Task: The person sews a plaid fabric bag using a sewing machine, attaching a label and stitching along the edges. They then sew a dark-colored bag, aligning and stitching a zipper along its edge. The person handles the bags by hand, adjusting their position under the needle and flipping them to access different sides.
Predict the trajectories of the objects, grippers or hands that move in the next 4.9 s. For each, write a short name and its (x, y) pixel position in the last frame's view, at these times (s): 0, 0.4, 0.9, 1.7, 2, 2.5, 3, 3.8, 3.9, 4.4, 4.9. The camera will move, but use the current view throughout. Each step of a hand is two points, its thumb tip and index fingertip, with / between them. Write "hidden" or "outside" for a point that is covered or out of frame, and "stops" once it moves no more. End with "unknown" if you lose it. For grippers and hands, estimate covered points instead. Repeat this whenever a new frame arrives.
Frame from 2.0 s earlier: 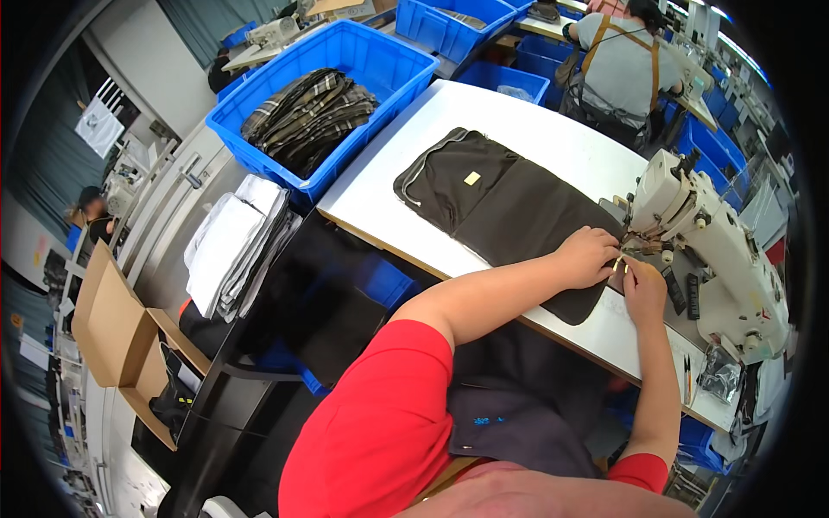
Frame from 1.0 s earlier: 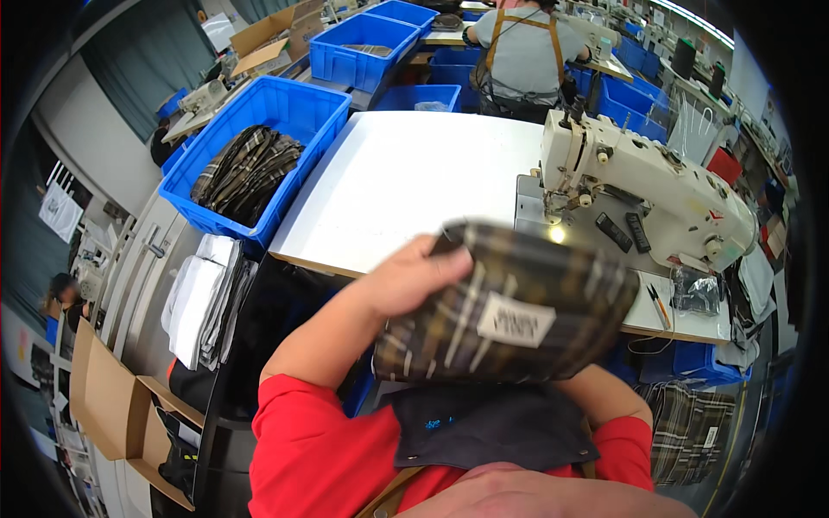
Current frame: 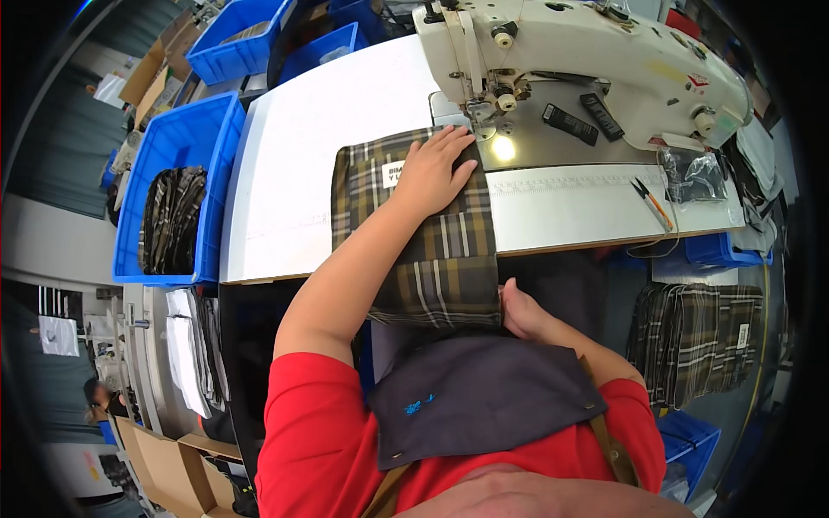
plaid bag panel with white logo patch: (420, 231) (422, 217) (428, 203) (415, 201) stops
small black care labels: hidden hidden hidden hidden (522, 164) (506, 147) (514, 145) (506, 128) (519, 143) (536, 151) (523, 169)
left hand: (472, 164)/(467, 138) (453, 146)/(443, 119) (393, 149)/(384, 132) (507, 155)/(504, 147) (507, 151)/(506, 137) (488, 154)/(490, 142) (495, 149)/(493, 145) (496, 136)/(494, 130) (506, 148)/(505, 142) (516, 155)/(516, 153) (504, 159)/(505, 153)
right hand: (487, 286)/(463, 292) (472, 302)/(468, 290) (502, 288)/(507, 281) (583, 137)/(579, 124) (539, 178)/(523, 161) (597, 126)/(595, 114) (618, 127)/(616, 116) (579, 149)/(569, 136) (561, 158)/(546, 143) (556, 163)/(550, 153) (537, 187)/(535, 185)

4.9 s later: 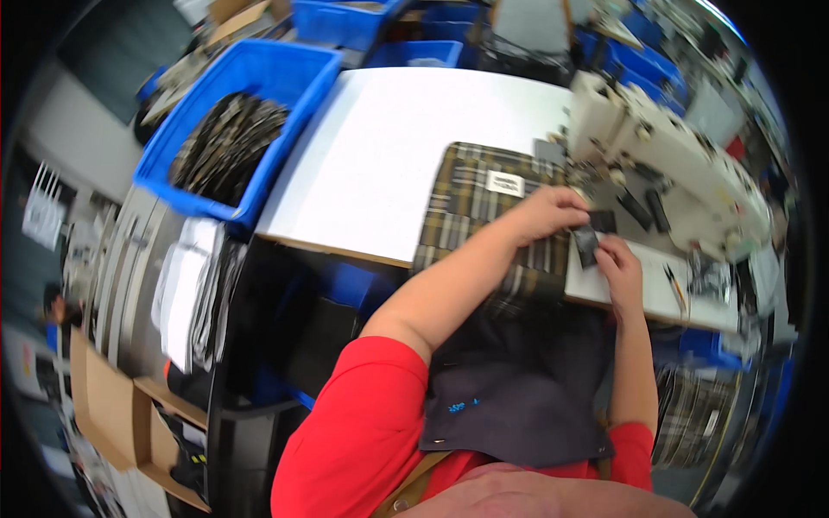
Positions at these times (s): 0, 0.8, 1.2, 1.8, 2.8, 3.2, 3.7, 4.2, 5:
small black care labels: (593, 233) (583, 246) (581, 241) (583, 247) (592, 257) (546, 205) (557, 200) (548, 201) (548, 205)
left hand: (584, 219)/(584, 215) (570, 245)/(572, 235) (572, 243)/(568, 226) (572, 247)/(573, 233) (593, 260)/(594, 253) (542, 200)/(539, 200) (554, 191)/(550, 193) (547, 192)/(540, 192) (546, 196)/(538, 193)
right hand: (599, 252)/(596, 250) (603, 248)/(603, 251) (594, 261)/(602, 257) (596, 262)/(602, 257) (596, 266)/(600, 263) (572, 269)/(578, 266) (546, 272)/(553, 237) (544, 273)/(548, 237) (549, 269)/(562, 219)

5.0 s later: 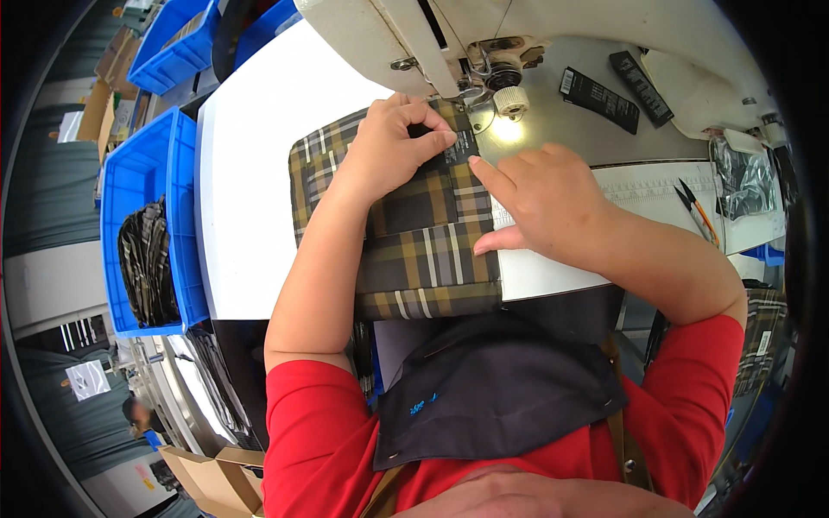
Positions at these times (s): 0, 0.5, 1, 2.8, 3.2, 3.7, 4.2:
small black care labels: (457, 146) (459, 145) (459, 145) (456, 120) (458, 122) (460, 123) hidden
left hand: (446, 137)/(437, 136) (446, 136)/(435, 136) (449, 139)/(436, 129) (449, 151)/(457, 124) (451, 157)/(458, 128) (447, 152)/(455, 127) (440, 116)/(434, 98)
right hand: (486, 246)/(480, 166) (490, 247)/(480, 162) (490, 239)/(490, 164) (529, 55)/(529, 90) (498, 116)/(515, 108) (489, 195)/(485, 137) (490, 192)/(483, 133)

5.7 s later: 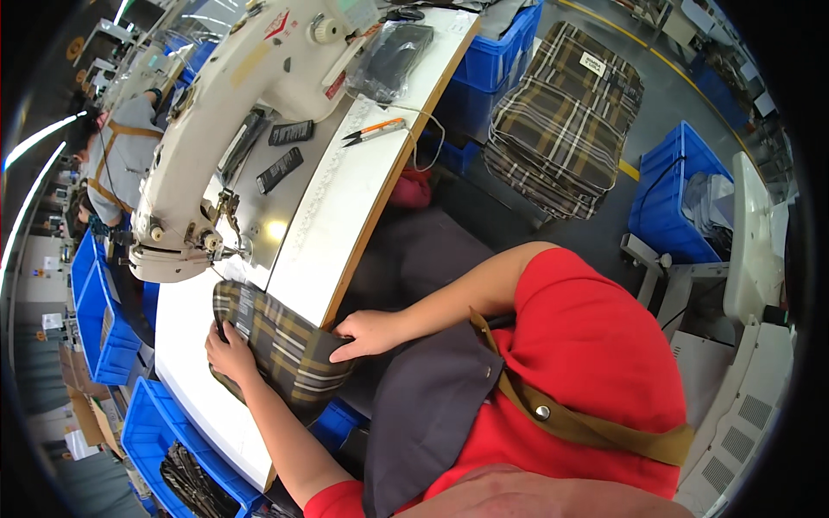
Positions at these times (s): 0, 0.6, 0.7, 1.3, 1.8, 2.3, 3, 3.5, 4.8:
plaid bag panel with white logo patch: (282, 347) (490, 104) (549, 89) (554, 139) stops
plaid fabric panel with white strip: hidden hidden hidden hidden hidden (201, 482) (219, 438) (297, 381) (250, 365)
left hand: (225, 324)/(213, 325) (276, 141)/(231, 73) (350, 184)/(335, 104) (282, 312)/(260, 282) (185, 451)/(180, 451) (204, 512)/(206, 514) (209, 420)/(212, 415) (320, 371)/(326, 384) (221, 445)/(210, 440)
right hand: (329, 360)/(345, 348) (568, 106)/(552, 96) (606, 92)/(594, 83) (631, 101)/(643, 100) (425, 161)/(407, 149) (416, 197)/(410, 195) (365, 289)/(355, 287) (270, 361)/(260, 366) (279, 302)/(253, 289)

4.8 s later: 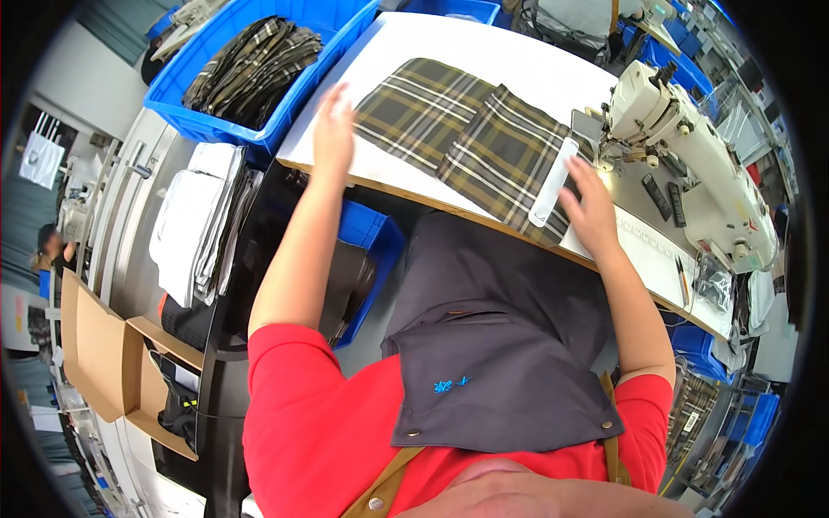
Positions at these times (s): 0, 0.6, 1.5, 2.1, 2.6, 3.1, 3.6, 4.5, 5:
plaid fabric panel with white strip: (473, 145) (457, 147) (458, 146) (432, 126) (406, 107) (406, 107) hidden hidden hidden
dark lining panel with pocket: hidden hidden (136, 199) (480, 120) (524, 177) (518, 174) (491, 159) (491, 180) (494, 178)
left hand: (352, 100)/(349, 83) (313, 146)/(297, 120) (111, 212)/(112, 216) (349, 2)/(349, 7) (497, 154)/(492, 99) (461, 150)/(462, 137) (392, 88)/(379, 70) (553, 149)/(549, 141) (558, 153)/(553, 146)
right hand: (561, 192)/(568, 162) (550, 210)/(557, 174) (552, 205)/(555, 178) (563, 178)/(552, 143) (574, 193)/(565, 175) (572, 196)/(566, 174) (567, 196)/(563, 173) (552, 226)/(557, 189) (560, 241)/(565, 220)

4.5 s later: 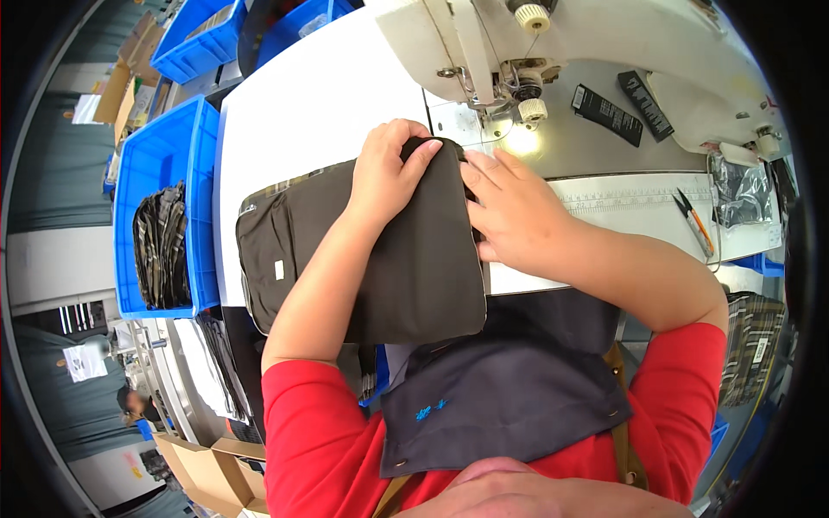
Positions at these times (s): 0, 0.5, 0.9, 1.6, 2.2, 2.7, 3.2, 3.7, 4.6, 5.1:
dark lining panel with pocket: (369, 249) (367, 250) (367, 251) (374, 245) (381, 216) (377, 206) (367, 199) (370, 192) stops
left hand: (432, 147)/(423, 139) (440, 148)/(431, 143) (440, 147)/(428, 145) (445, 166)/(458, 146) (461, 133)/(473, 117) (455, 115)/(460, 103) (383, 137)/(372, 108) (263, 243)/(243, 219) (462, 255)/(476, 253) (463, 256)/(473, 258)
right hand: (476, 248)/(458, 199) (489, 267)/(486, 234) (489, 267)/(487, 236) (497, 256)/(493, 227) (511, 220)/(506, 191) (514, 208)/(506, 175) (502, 207)/(500, 179) (491, 258)/(496, 237) (504, 270)/(499, 258) (514, 267)/(499, 249)

